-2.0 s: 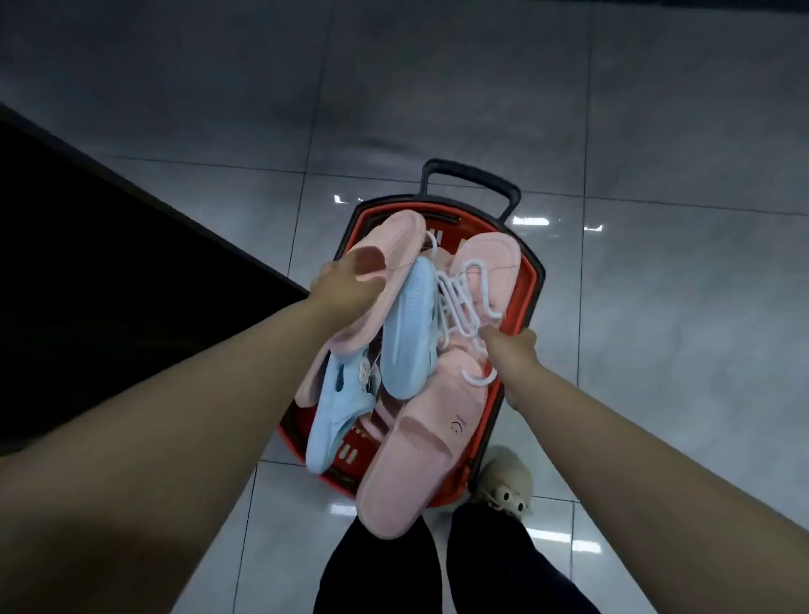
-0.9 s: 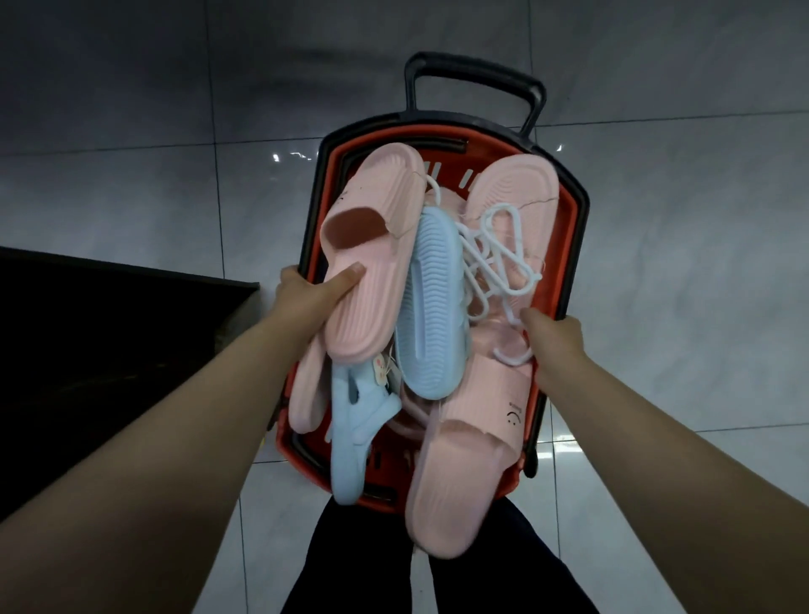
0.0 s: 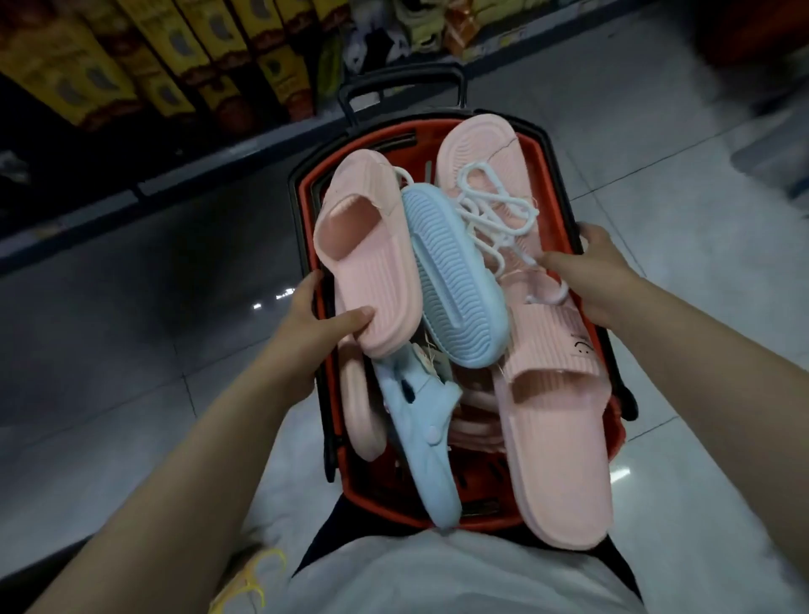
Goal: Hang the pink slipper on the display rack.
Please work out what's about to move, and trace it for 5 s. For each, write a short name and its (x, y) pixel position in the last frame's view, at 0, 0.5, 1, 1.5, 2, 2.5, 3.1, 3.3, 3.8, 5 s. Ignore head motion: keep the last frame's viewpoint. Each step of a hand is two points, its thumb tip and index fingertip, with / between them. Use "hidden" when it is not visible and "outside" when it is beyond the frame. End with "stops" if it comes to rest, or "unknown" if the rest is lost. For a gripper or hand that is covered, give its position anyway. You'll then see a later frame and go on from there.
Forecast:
red shopping basket: (455, 317) (615, 88) outside outside outside outside outside outside outside outside
pink smiley slipper (left foot): (369, 251) outside outside outside outside outside outside outside outside outside
pink smiley slipper (right foot): (489, 196) outside outside outside outside outside outside outside outside outside
white plastic slipper hanger: (496, 215) outside outside outside outside outside outside outside outside outside
blue slipper with bear charm: (455, 276) (628, 11) outside outside outside outside outside outside outside outside
blue slipper with bunny and cat charms: (421, 430) (607, 148) outside outside outside outside (693, 11) (695, 11) outside outside
left hand: (369, 301)/(327, 262) (563, 5)/(503, 18) outside outside outside outside outside outside outside outside
right hand: (533, 251)/(567, 223) outside outside outside outside outside outside outside outside outside

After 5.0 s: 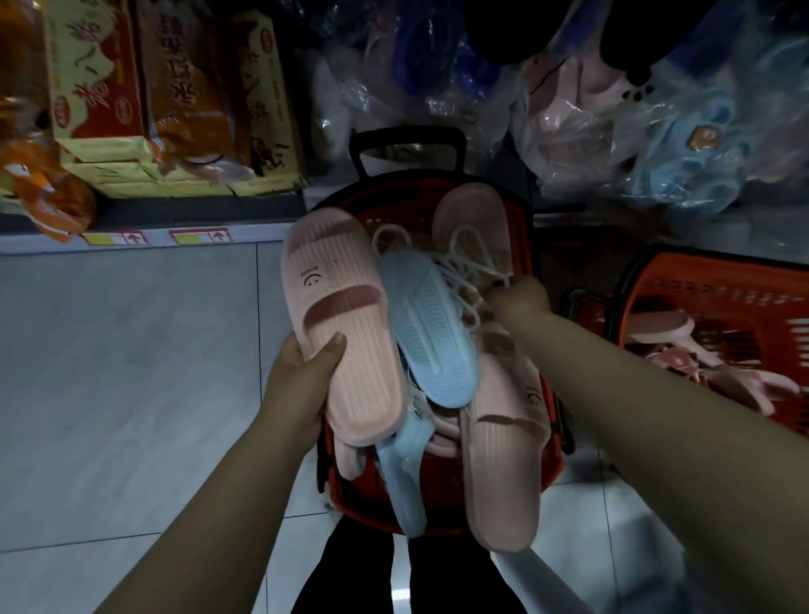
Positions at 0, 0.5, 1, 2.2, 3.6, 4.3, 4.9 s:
pink smiley slipper (left foot): (344, 324) (350, 356) (347, 442) (365, 359) (339, 343) (374, 407) (389, 461)
pink smiley slipper (right foot): (473, 247) (473, 247) (473, 247) (473, 247) (443, 157) (459, 355) (428, 324)
white plastic slipper hanger: (478, 268) (545, 291) (543, 372) (522, 331) hidden (488, 273) (488, 273)
white plastic slipper hanger: hidden (507, 301) (522, 415) (452, 435) stops
left hand: (343, 334)/(336, 321) (315, 343)/(336, 353) (308, 442)/(329, 447) (332, 359)/(344, 358) (321, 346)/(329, 340) (388, 437)/(339, 397) (425, 363)/(384, 288)
right hand: (484, 285)/(493, 288) (604, 270)/(591, 257) (586, 400)/(560, 388) (506, 291)/(517, 272) (423, 226)/(463, 194) (425, 397)/(440, 379) (425, 381)/(409, 374)

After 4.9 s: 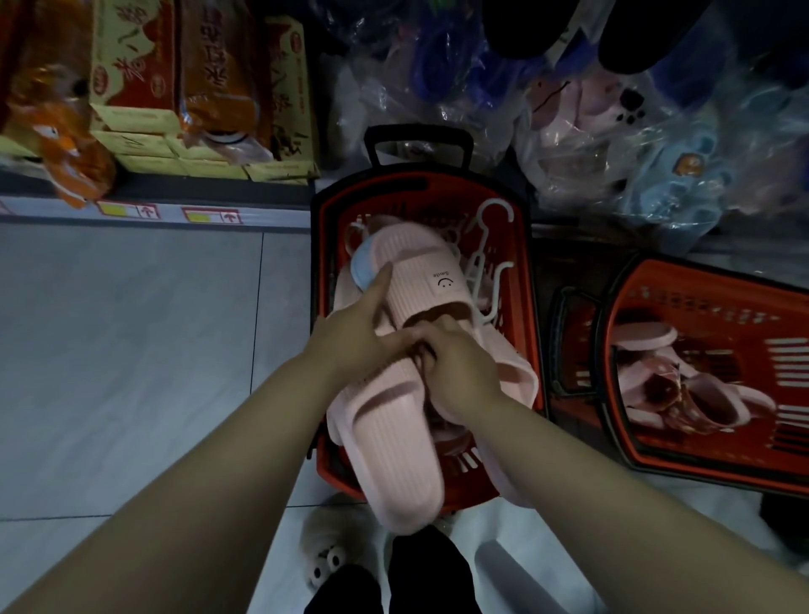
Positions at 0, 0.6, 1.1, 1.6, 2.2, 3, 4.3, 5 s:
pink smiley slipper (left foot): (382, 418) (366, 395) (392, 367) (366, 330) (369, 336) (372, 330) (357, 359) (351, 369)
pink smiley slipper (right foot): (427, 297) (431, 285) (436, 274) (428, 262) (435, 275) (437, 268) (437, 278) (444, 334)
white plastic slipper hanger: (484, 260) (484, 260) (484, 260) (484, 260) (499, 261) (413, 319) (402, 280) (394, 298)
left hand: (423, 326)/(390, 255) (385, 257)/(358, 235) (432, 304)/(404, 235) (391, 301)/(426, 222) (387, 286)/(426, 220) (365, 302)/(357, 255) (403, 326)/(394, 266) (396, 345)/(379, 267)
right hand: (421, 347)/(407, 341) (371, 392)/(398, 302) (420, 308)/(430, 291) (390, 295)/(405, 279) (483, 294)/(492, 290) (457, 308)/(440, 333) (429, 245)/(427, 203) (415, 333)/(426, 242)

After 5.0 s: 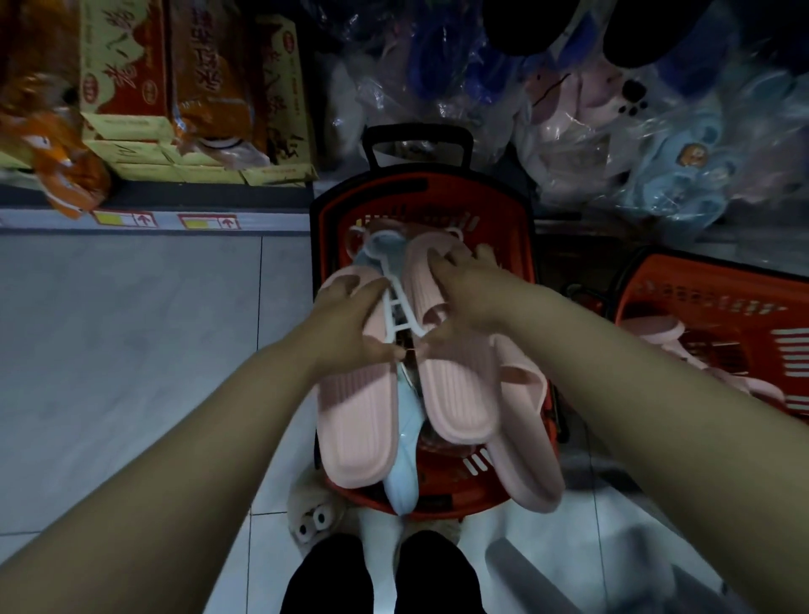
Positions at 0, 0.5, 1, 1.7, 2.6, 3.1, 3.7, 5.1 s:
pink smiley slipper (right foot): (451, 339) (470, 350) hidden hidden hidden hidden hidden hidden
white plastic slipper hanger: (398, 304) (417, 276) hidden hidden hidden hidden hidden hidden
right hand: (422, 339)/(430, 245) (447, 382)/(466, 253) unknown

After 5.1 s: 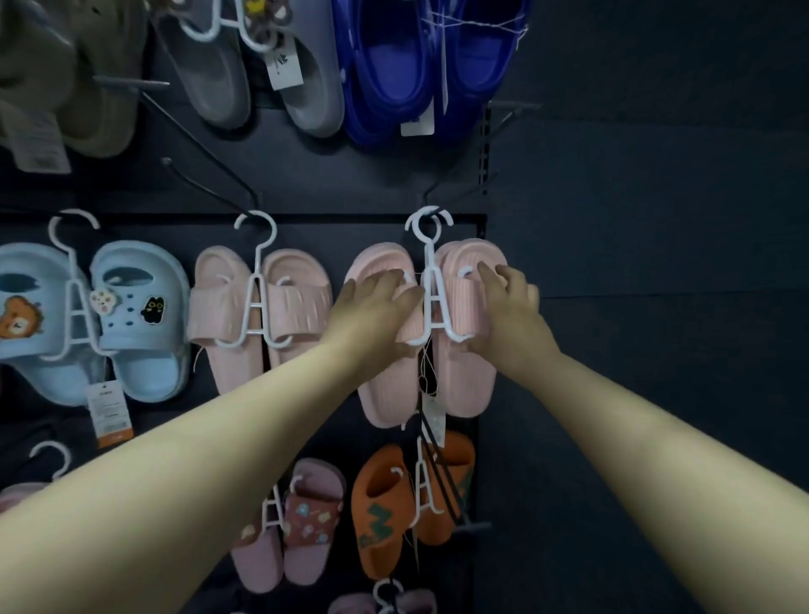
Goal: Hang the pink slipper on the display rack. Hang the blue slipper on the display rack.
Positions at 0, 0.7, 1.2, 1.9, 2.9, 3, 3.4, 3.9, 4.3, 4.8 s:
pink smiley slipper (left foot): (384, 332) (384, 443) (384, 443) hidden hidden hidden hidden hidden hidden hidden
pink smiley slipper (right foot): (470, 329) (522, 427) (522, 427) hidden hidden hidden hidden hidden hidden hidden
white plastic slipper hanger: (432, 285) (458, 384) hidden hidden hidden hidden hidden hidden hidden hidden
left hand: (414, 346)/(419, 280) (392, 613)/(395, 502) outside outside outside outside outside outside outside outside
right hand: (455, 341)/(482, 261) (427, 557)/(433, 439) outside outside outside outside outside outside outside outside

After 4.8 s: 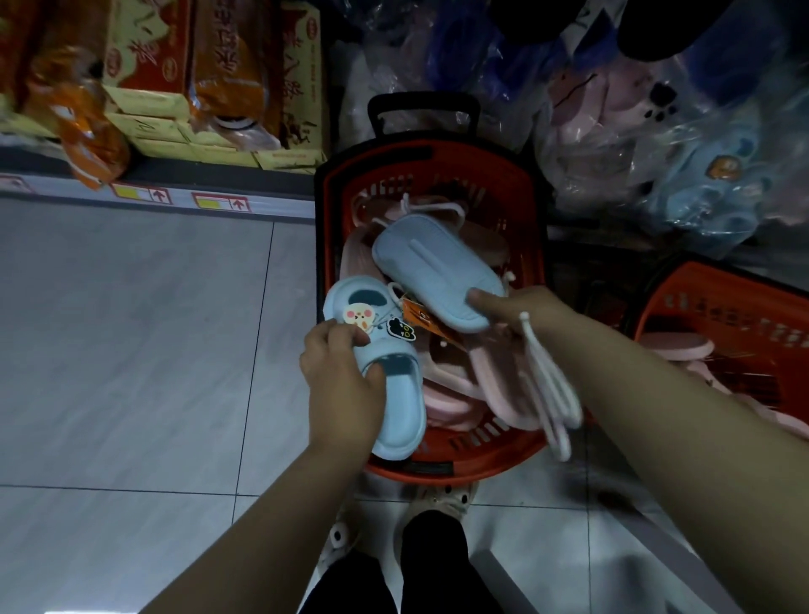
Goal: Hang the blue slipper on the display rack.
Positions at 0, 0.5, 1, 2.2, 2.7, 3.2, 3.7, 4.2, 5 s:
white plastic slipper hanger: (550, 380) (596, 318) (448, 399) (434, 330) (432, 329) (461, 309) (399, 365) (478, 309) (475, 329)
blue slipper with bear charm: (437, 271) (440, 210) (313, 364) (282, 372) (323, 382) (282, 400) (311, 374) (362, 355) (336, 358)
blue slipper with bunny and cat charms: (378, 365) (443, 377) (415, 389) (355, 386) (355, 386) (355, 386) (367, 379) (371, 333) (388, 337)
left hand: (369, 361)/(367, 337) (412, 319)/(419, 311) (303, 363)/(279, 324) (274, 371)/(255, 331) (312, 410)/(283, 332) (272, 403)/(249, 360) (299, 369)/(275, 326) (340, 355)/(337, 287) (364, 428)/(388, 321)
right hand: (469, 295)/(471, 303) (491, 248)/(525, 240) (411, 392)/(409, 345) (372, 315)/(377, 326) (367, 264)/(373, 260) (465, 231)/(487, 220) (371, 391)/(383, 349) (462, 306)/(445, 248) (439, 351)/(431, 312)

